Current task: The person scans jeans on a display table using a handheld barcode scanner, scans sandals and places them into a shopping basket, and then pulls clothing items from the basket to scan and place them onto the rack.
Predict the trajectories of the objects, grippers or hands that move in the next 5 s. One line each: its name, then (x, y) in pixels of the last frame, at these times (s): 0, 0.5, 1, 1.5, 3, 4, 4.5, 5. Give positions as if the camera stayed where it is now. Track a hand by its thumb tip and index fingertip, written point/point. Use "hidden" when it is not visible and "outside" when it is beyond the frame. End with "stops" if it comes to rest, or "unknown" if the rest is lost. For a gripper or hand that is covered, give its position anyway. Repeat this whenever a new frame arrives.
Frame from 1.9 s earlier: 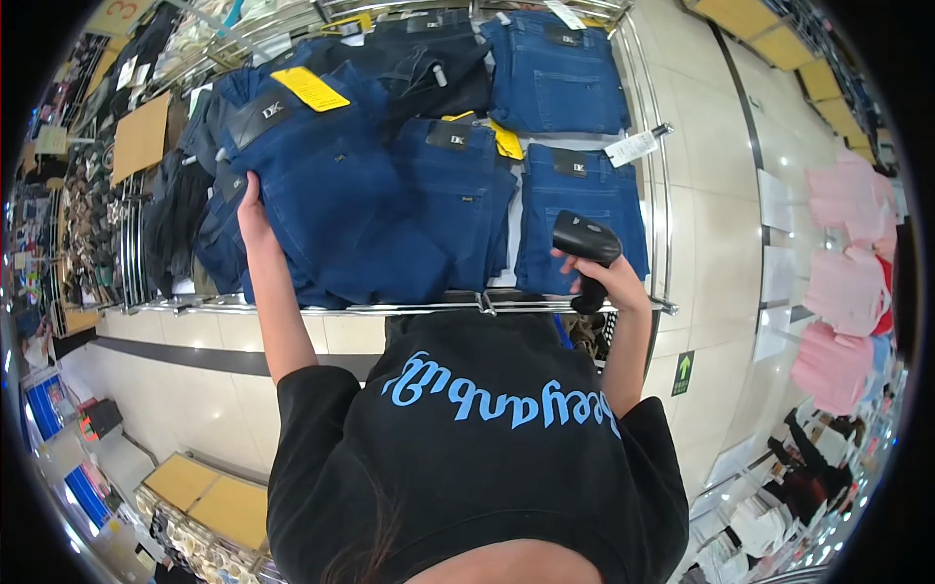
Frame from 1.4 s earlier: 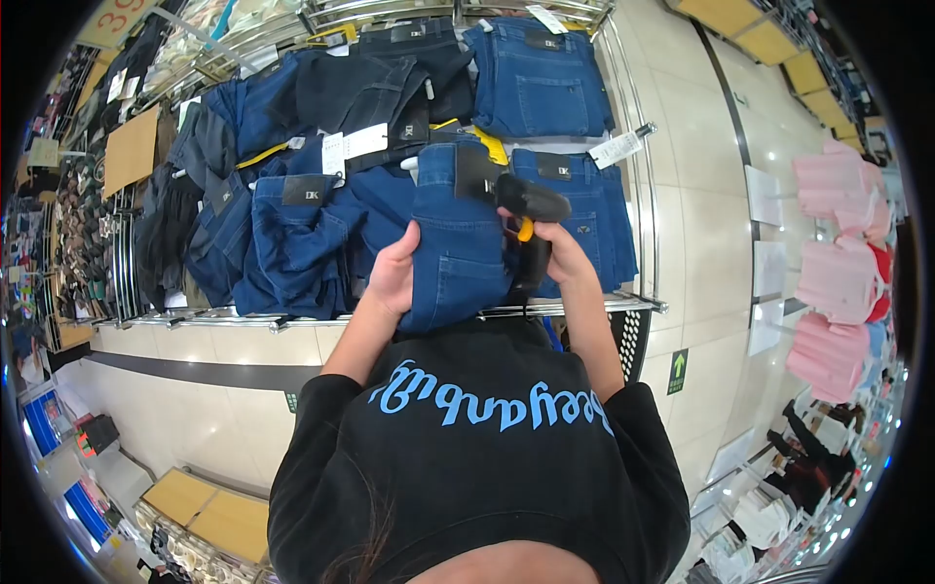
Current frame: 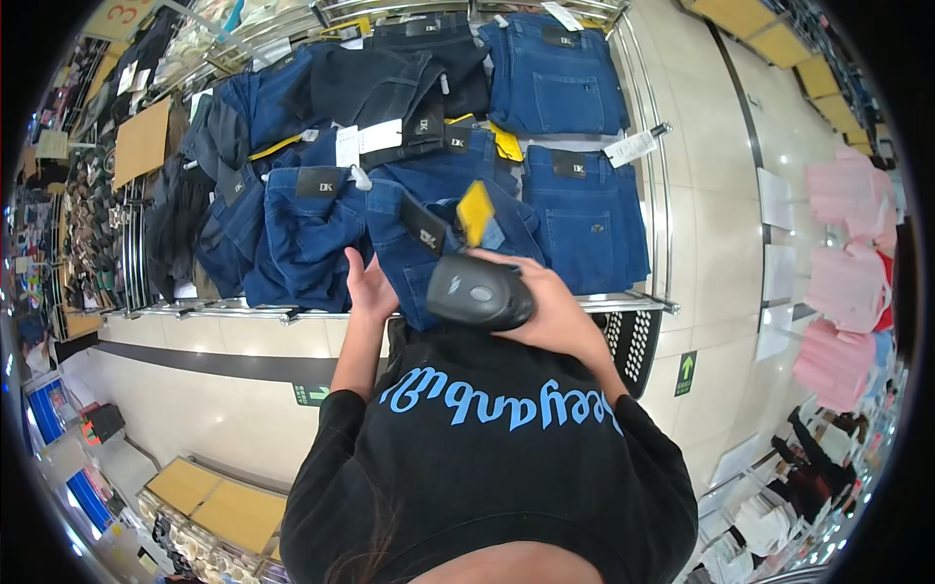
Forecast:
black handheld barcode scanner: (479, 293) (437, 337) (441, 329) (481, 312) (566, 226) (645, 117) outside (566, 173)
blue jeans with yellow tag: (427, 245) (469, 242) (484, 240) (495, 236) (468, 258) (390, 189) (405, 104) (417, 177)
left hand: (341, 248)/(398, 230) (413, 212)/(436, 229) (494, 196)/(513, 198) (513, 245)/(544, 252) (399, 272)/(412, 254) (238, 73)/(284, 27) outside unknown
right hand: (491, 333)/(473, 288) (453, 372)/(421, 307) (459, 359)/(430, 297) (488, 342)/(474, 274) (559, 248)/(551, 203) (670, 154)/(627, 85) (647, 16)/outside unknown

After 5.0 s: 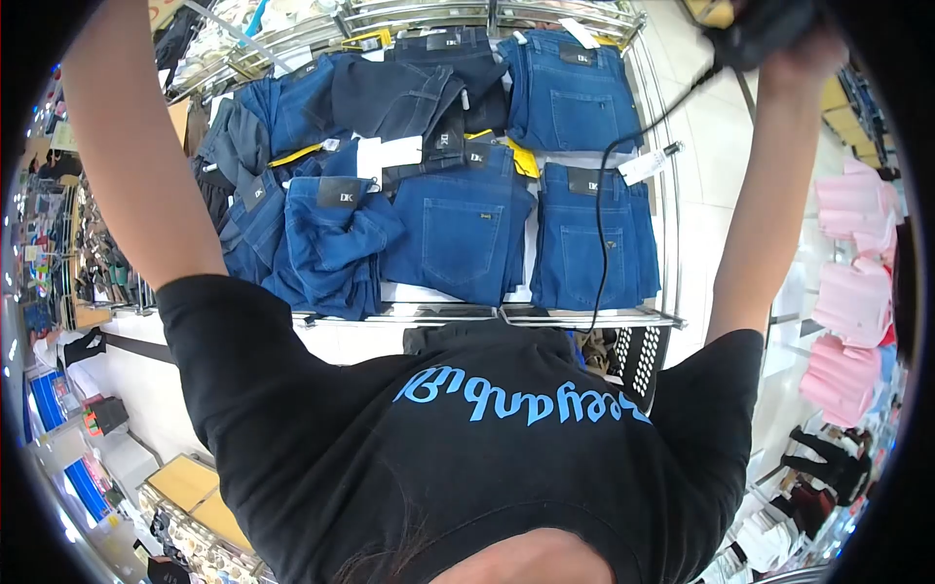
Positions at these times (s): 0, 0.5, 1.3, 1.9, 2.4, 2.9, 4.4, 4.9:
black handheld barcode scanner: (584, 196) (535, 308) (528, 252) (537, 261) (597, 264) (676, 320) (594, 408) (586, 409)
blue jeans with yellow tag: (449, 199) (456, 255) (471, 212) (463, 220) stops
black shopping basket with blue handle: (621, 362) (621, 362) (621, 362) (621, 362) (621, 362) (621, 362) (515, 384) (516, 381)

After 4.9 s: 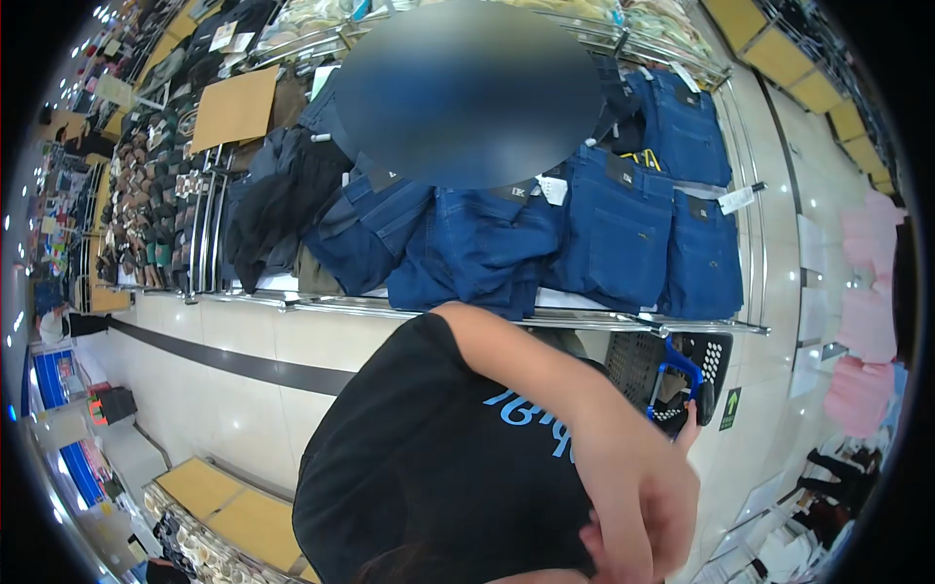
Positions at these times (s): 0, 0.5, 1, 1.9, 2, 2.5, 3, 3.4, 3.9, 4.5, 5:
black handheld barcode scanner: (704, 403) (701, 405) (656, 406) (454, 403) (433, 396) (365, 390) (291, 379) (249, 370) (220, 360) (189, 355) (169, 351)
black shopping basket with blue handle: (668, 377) (663, 378) (630, 380) (488, 378) (469, 375) (399, 367) (327, 365) (285, 372) (247, 355) (211, 338) (186, 342)
left hand: (619, 581)/(625, 576) (521, 253)/(513, 229) (517, 252)/(500, 220) (307, 253)/(308, 243) (282, 235)/(281, 224) (269, 221)/(267, 201) (199, 271)/(201, 267) (166, 288)/(166, 283) (152, 265)/(153, 260) (143, 264)/(145, 260) (129, 281)/(131, 278)
right hand: (693, 402)/(690, 402) (692, 401)/(690, 399) (644, 406)/(650, 401) (437, 413)/(460, 411) (417, 409)/(442, 408) (350, 397)/(371, 399) (283, 388)/(295, 386) (245, 379)/(252, 379) (215, 369)/(224, 369) (185, 362)/(192, 360) (167, 358)/(171, 357)

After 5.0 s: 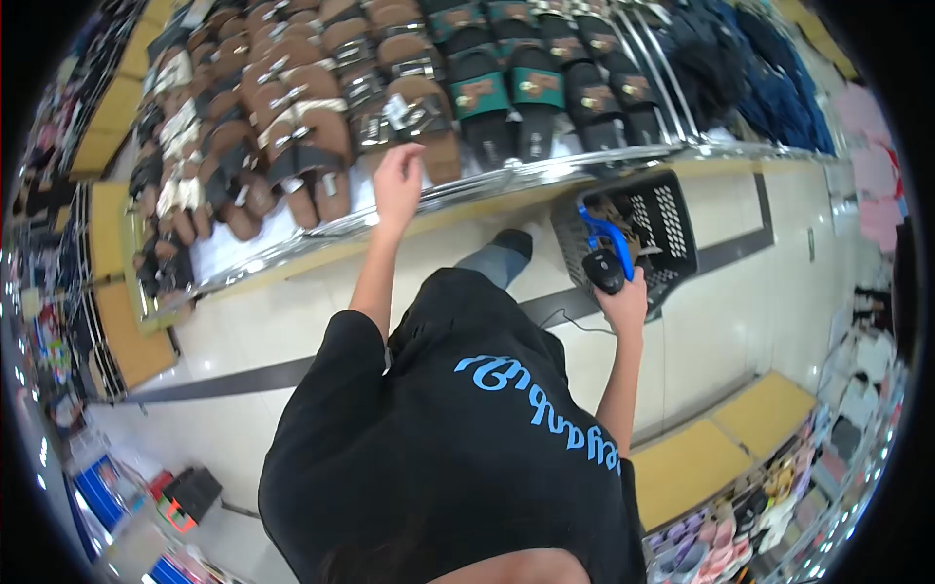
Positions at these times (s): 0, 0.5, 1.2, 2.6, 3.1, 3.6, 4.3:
black handheld barcode scanner: (603, 270) (513, 305) (371, 323) (254, 346) (221, 345) (159, 325) (152, 266)
black shopping basket with blue handle: (628, 238) (551, 268) (440, 292) (253, 332) (216, 330) (149, 330) (147, 337)
left hand: (416, 158)/(419, 150) (353, 208)/(352, 217) (331, 251)/(343, 227) (162, 300)/(166, 298) (165, 311)/(167, 309) (145, 307)/(149, 302) (155, 306)/(154, 301)
right hand: (599, 287)/(614, 277) (509, 320)/(527, 316) (374, 345)/(383, 340) (251, 358)/(261, 356) (218, 357)/(225, 354) (157, 333)/(160, 322) (149, 274)/(158, 270)

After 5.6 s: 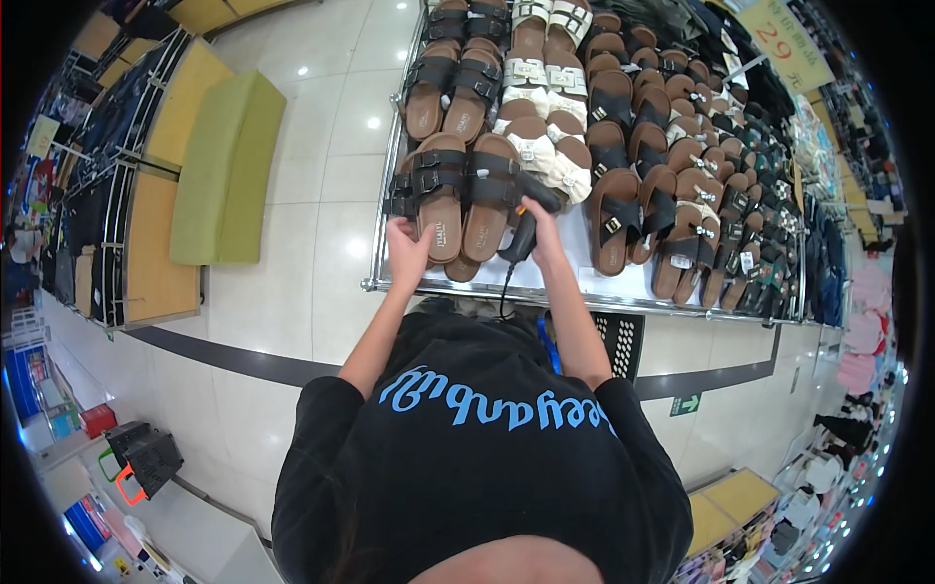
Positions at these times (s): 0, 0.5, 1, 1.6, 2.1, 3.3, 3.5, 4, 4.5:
black handheld barcode scanner: (532, 209) (523, 226) (526, 229) (541, 240) (384, 276) (582, 261) (580, 249) (573, 244) (572, 249)
pair of black buckle sandals: (465, 193) (466, 196) (468, 196) (473, 173) (494, 216) (530, 169) (504, 169) (503, 169) (494, 177)
left hand: (428, 228)/(411, 217) (443, 232)/(440, 220) (445, 238)/(435, 219) (441, 233)/(446, 213) (459, 250)/(489, 238) (489, 224)/(462, 162) (516, 238)/(445, 159) (511, 251)/(445, 151) (487, 247)/(437, 156)
right hand: (527, 197)/(522, 201) (519, 219)/(508, 227) (518, 226)/(508, 232) (520, 246)/(520, 234) (405, 300)/(420, 274) (594, 264)/(564, 223) (595, 250)/(561, 230) (588, 247)/(552, 231) (587, 248)/(552, 233)

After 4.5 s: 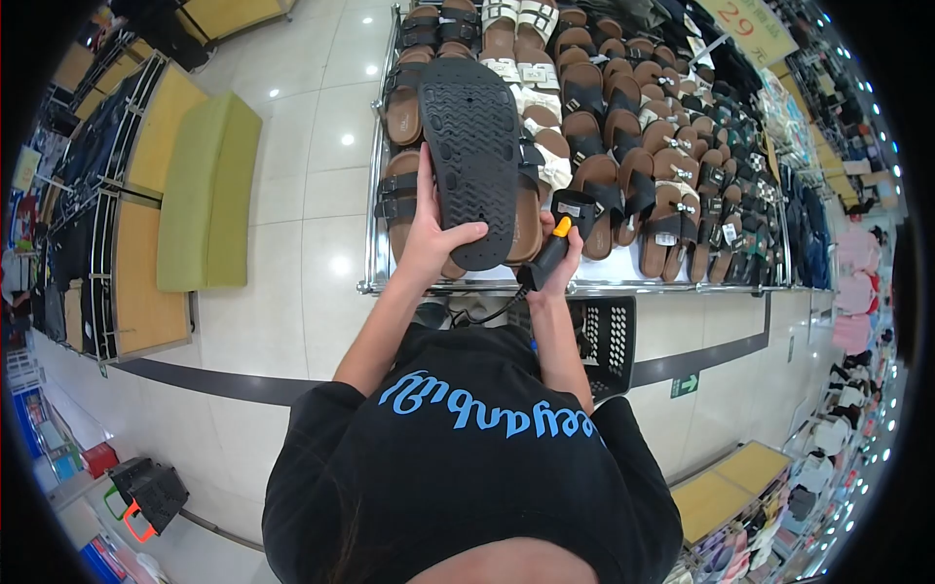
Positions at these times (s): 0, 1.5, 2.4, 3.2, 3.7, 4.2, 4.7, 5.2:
black handheld barcode scanner: (562, 229) (536, 236) (523, 257) (524, 266) (526, 282) (534, 304) (570, 343) (577, 431)
black shopping basket with blue handle: (592, 340) (592, 340) (592, 340) (592, 340) (592, 340) (595, 323) (598, 329) (630, 372)
pair of black buckle sandals: (482, 166) (474, 203) (471, 209) (470, 215) (471, 216) (491, 206) (457, 177) (602, 321)
left hand: (485, 229)/(428, 149) (463, 235)/(466, 222) (464, 210)/(466, 220) (465, 233)/(469, 228) (478, 231)/(478, 200) (482, 210)/(484, 190) (453, 181)/(474, 171) (610, 319)/(617, 318)
right hand: (576, 227)/(541, 216) (537, 226)/(530, 227) (507, 277)/(508, 282) (508, 287)/(510, 291) (510, 300)/(513, 305) (511, 317)/(516, 318) (549, 344)/(549, 347) (568, 426)/(567, 437)

